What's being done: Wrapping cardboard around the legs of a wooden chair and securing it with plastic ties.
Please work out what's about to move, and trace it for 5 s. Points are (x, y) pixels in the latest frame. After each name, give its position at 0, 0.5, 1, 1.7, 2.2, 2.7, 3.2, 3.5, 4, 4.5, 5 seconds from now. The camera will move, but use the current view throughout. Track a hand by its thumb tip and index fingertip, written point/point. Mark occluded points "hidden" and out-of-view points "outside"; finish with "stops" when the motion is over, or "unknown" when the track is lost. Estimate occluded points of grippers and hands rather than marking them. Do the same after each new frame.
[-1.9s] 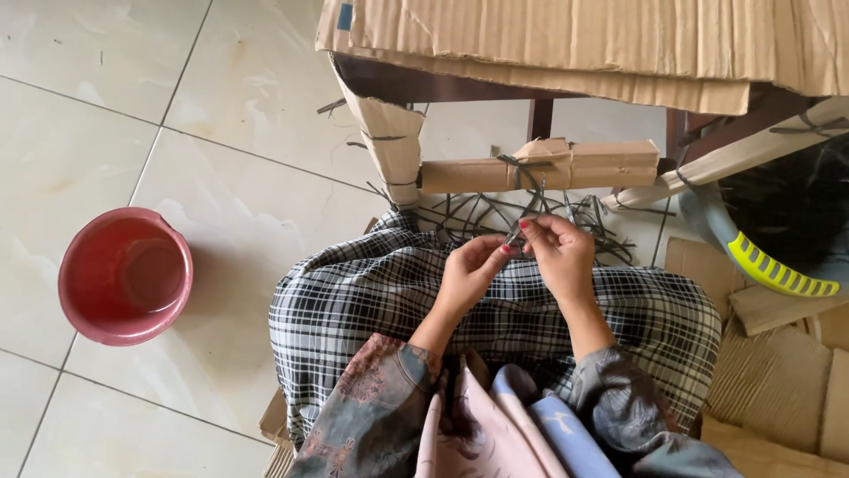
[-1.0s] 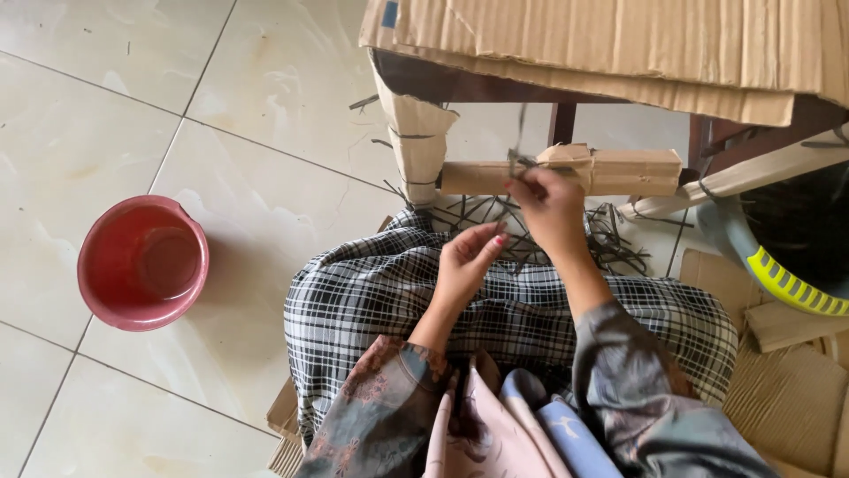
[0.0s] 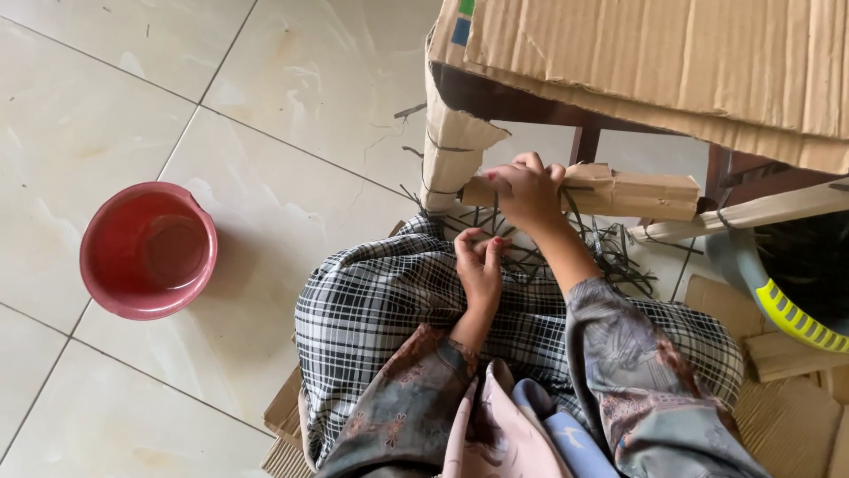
black plastic tie: (495, 206) (493, 195) (496, 202) (498, 198) (505, 205) (505, 176) (498, 185) (495, 186) (490, 191) (488, 191) (510, 202)
left hand: (495, 238)/(478, 230) (502, 224)/(471, 206) (498, 226)/(506, 234) (489, 211)/(507, 188) (497, 190)/(506, 178) (495, 190)/(501, 180) (494, 189)/(496, 179) (487, 192)/(484, 195) (477, 190)/(480, 189) (469, 189)/(472, 191) (505, 174)/(501, 179)
right hand: (497, 176)/(488, 178) (494, 173)/(497, 192) (526, 207)/(499, 186) (506, 206)/(494, 204) (511, 211)/(521, 205) (497, 180)/(508, 183) (493, 199)/(495, 189) (498, 195)/(496, 192) (495, 197)/(497, 191) (506, 194)/(504, 193) (530, 200)/(527, 200)

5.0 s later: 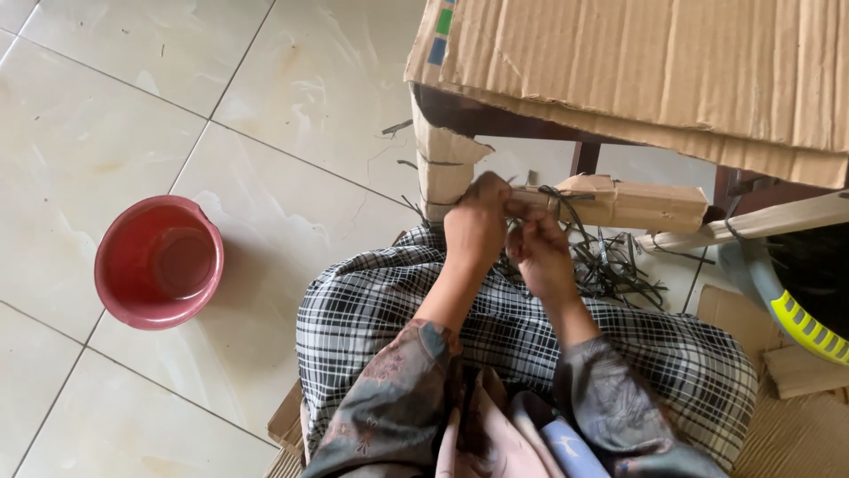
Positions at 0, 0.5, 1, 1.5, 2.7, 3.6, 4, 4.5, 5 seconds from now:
black plastic tie: (509, 219) (498, 233) (506, 221) (506, 222) (503, 210) (526, 190) (527, 190) (512, 192) (507, 197)
left hand: (504, 191)/(501, 196) (491, 176)/(489, 166) (500, 194)/(497, 192) (489, 203)/(498, 196) (503, 198)/(506, 193) (510, 205)/(511, 205) (509, 200)/(514, 197) (506, 212)/(504, 191) (503, 210)/(496, 197)
right hand: (530, 217)/(526, 218) (496, 239)/(493, 238) (508, 245)/(507, 244) (513, 236)/(508, 219) (515, 236)/(508, 217) (536, 168)/(549, 150) (511, 201)/(512, 198) (517, 200)/(511, 201) (516, 206)/(506, 207)

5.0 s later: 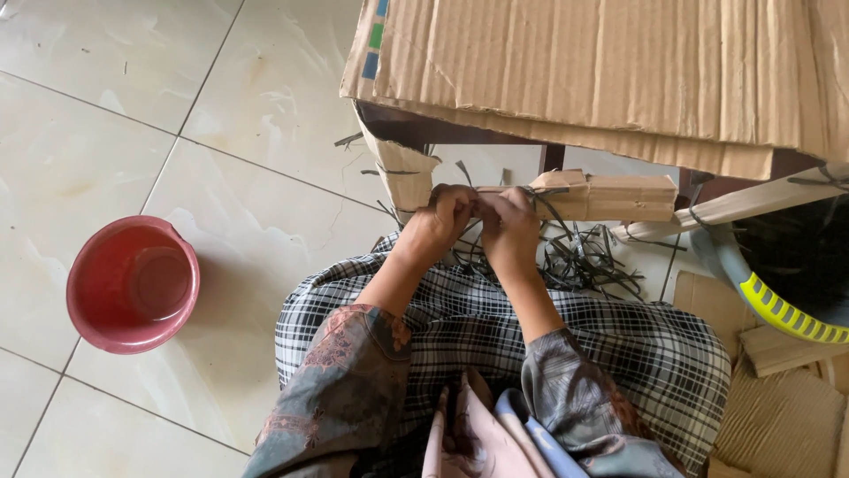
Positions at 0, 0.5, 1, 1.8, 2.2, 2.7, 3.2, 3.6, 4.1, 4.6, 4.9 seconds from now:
black plastic tie: hidden hidden hidden hidden hidden (499, 288) (618, 279) (630, 238) (654, 225) (610, 240) (610, 237)
left hand: (472, 206)/(464, 193) (471, 201)/(473, 182) (472, 201)/(477, 191) (467, 191)/(466, 187) (493, 269)/(501, 265) (504, 288)/(492, 296) (607, 297)/(614, 287) (627, 258)/(631, 252) (627, 262)/(635, 243) (600, 266)/(603, 253) (603, 265)/(579, 232)
right hand: (485, 201)/(476, 203) (478, 200)/(476, 198) (479, 199)/(475, 198) (492, 223)/(490, 220) (518, 263)/(522, 255) (500, 288)/(500, 297) (626, 271)/(617, 269) (643, 231)/(639, 223) (652, 203)/(657, 195) (620, 198)/(624, 202) (617, 193)/(624, 203)

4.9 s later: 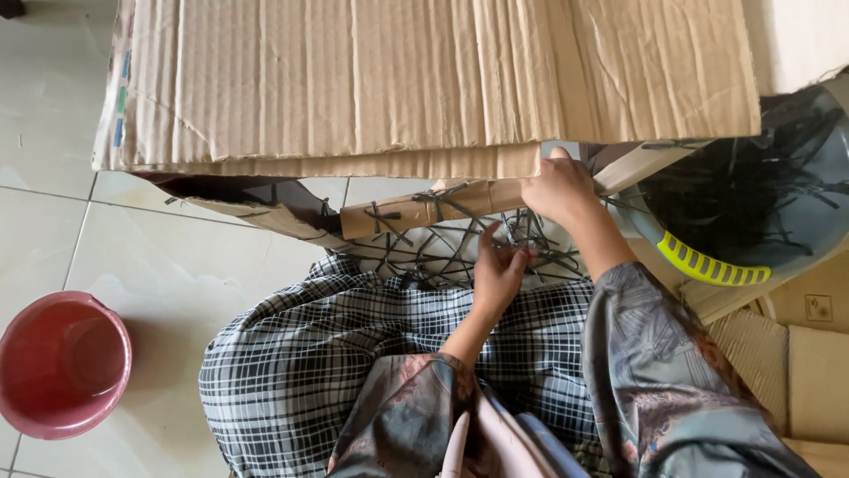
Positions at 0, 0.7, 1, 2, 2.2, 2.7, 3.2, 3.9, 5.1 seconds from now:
black plastic tie: (528, 223) (545, 220) (536, 230) (563, 205) (573, 205) (549, 202) (543, 179) (547, 184) (529, 196)
left hand: (523, 254)/(498, 224) (548, 233)/(551, 224) (543, 245)/(548, 246) (546, 191)/(550, 182) (547, 196)/(541, 185) (541, 195)/(547, 189) (538, 193)/(540, 195) (532, 189)/(545, 182) (522, 176)/(502, 183)
right hand: (525, 179)/(539, 185) (525, 185)/(533, 189) (531, 185)/(520, 180) (555, 204)/(558, 196) (558, 209)/(584, 192) (552, 199)/(547, 199) (534, 200)/(556, 193) (545, 200)/(540, 202) (525, 230)/(521, 231)

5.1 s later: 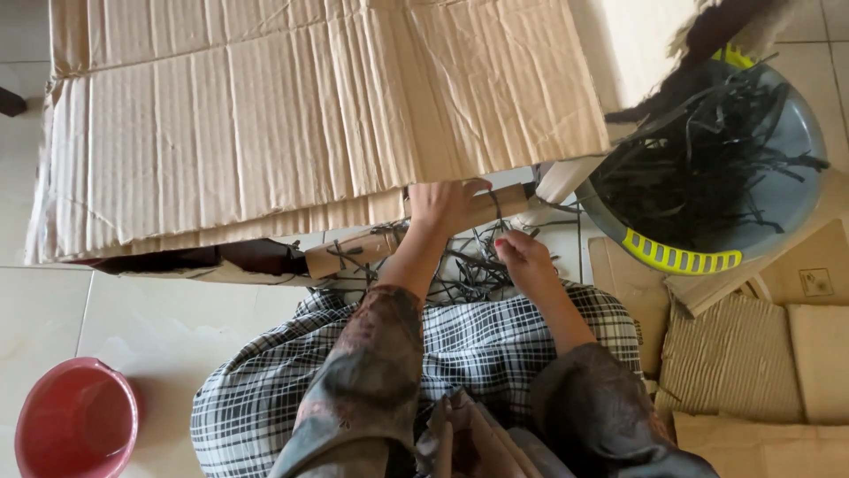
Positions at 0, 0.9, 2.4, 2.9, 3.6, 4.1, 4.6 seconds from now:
left hand: (487, 192)/(470, 201) (502, 206)/(506, 206) (498, 208)/(487, 187) (498, 197)/(503, 193) (485, 192)/(483, 186) (478, 226)/(487, 202) (432, 358)/(437, 342)
right hand: (495, 243)/(492, 245) (524, 222)/(517, 238) (507, 195)/(502, 198) (499, 200)/(495, 199) (503, 220)/(501, 220) (501, 250)/(509, 241) (423, 300)/(424, 293)

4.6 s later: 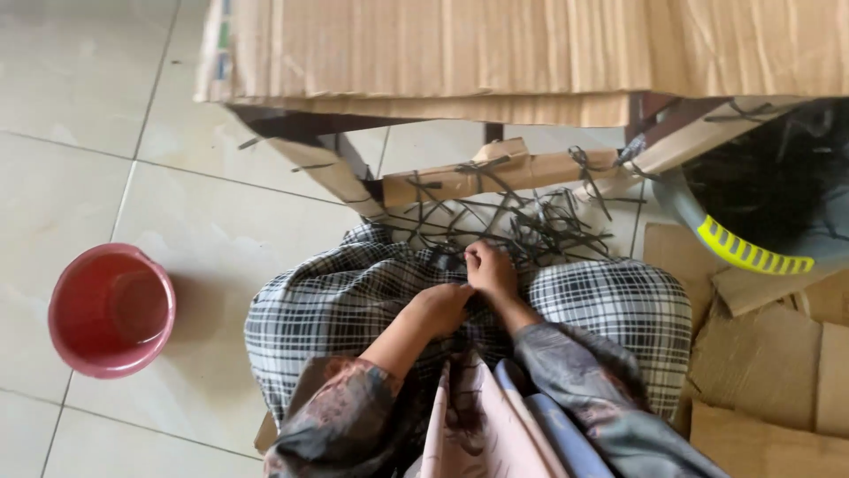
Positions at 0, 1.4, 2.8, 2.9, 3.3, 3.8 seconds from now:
wooden chair wrapped in cardboard: (511, 64) (511, 64) outside outside outside outside
pile of black plastic ties: (533, 228) (533, 228) (533, 228) (533, 228) (499, 248) (559, 253)
left hand: (464, 312)/(470, 298) (506, 325)/(508, 299) (526, 302)/(537, 297) (529, 300)/(542, 297) (486, 266)/(442, 221) (519, 298)/(495, 275)
right hand: (466, 254)/(467, 249) (599, 213)/(612, 204) (544, 191)/(574, 167) (530, 194)/(559, 171) (483, 192)/(521, 165) (423, 202)/(464, 182)

